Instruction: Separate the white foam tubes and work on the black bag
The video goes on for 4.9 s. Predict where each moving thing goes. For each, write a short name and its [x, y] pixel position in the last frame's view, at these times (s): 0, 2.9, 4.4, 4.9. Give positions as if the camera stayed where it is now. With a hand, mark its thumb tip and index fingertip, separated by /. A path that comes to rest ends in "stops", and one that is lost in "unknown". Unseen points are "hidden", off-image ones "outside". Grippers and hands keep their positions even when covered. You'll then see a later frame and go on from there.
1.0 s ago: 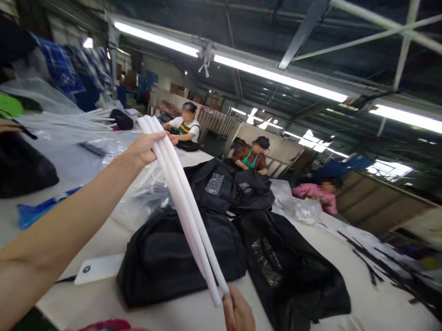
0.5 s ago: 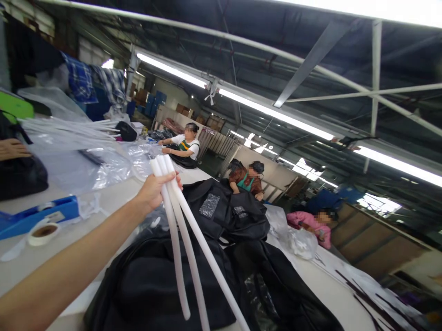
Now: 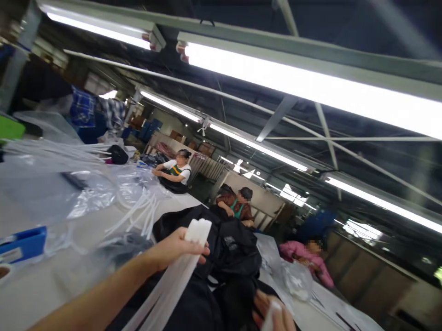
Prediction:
bunch of white foam tubes: [176, 276] [201, 305] [123, 287] [132, 296]

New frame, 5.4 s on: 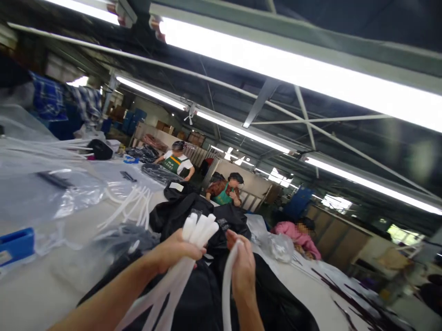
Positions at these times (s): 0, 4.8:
bunch of white foam tubes: [177, 274] [187, 302]
right hand: [240, 245]/[233, 241] [218, 221]/[210, 210]

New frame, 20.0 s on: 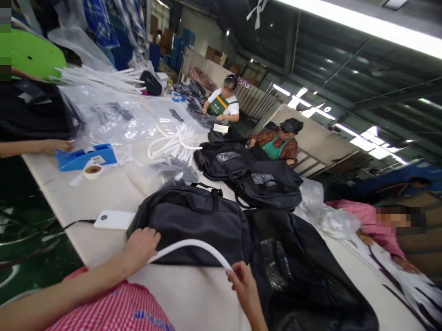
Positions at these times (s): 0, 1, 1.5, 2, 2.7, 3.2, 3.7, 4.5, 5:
long white foam tube: [192, 243] [199, 257] [209, 257] [210, 201] [185, 179] [189, 182] [178, 195] [165, 192] [178, 187]
right hand: [229, 269]/[231, 274] [231, 255]/[226, 265] [223, 229]/[232, 209] [197, 287]/[192, 278] [183, 295]/[174, 290] [180, 287]/[171, 285] [207, 266]/[200, 247] [164, 283]/[157, 274] [205, 282]/[191, 286]

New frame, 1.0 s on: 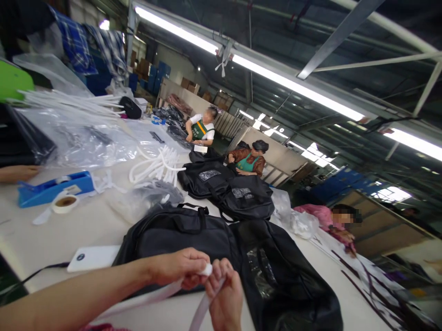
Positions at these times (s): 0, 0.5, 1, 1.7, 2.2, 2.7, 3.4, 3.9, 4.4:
long white foam tube: [202, 274] [211, 270] [206, 220] [184, 204] [188, 205] [180, 218] [168, 217] [178, 211] [177, 223]
left hand: [212, 266]/[202, 277] [231, 248]/[224, 246] [214, 137]/[213, 140] [186, 113]/[179, 111] [170, 112]/[166, 110] [174, 116]/[168, 118] [165, 115]/[162, 121] [163, 118]/[158, 123] [223, 192]/[219, 189]
right hand: [228, 267]/[225, 278] [220, 242]/[224, 225] [198, 312]/[191, 306] [184, 325]/[173, 325] [183, 314]/[172, 317] [207, 284]/[197, 269] [168, 311]/[159, 306] [205, 304]/[190, 315] [274, 248]/[264, 242]

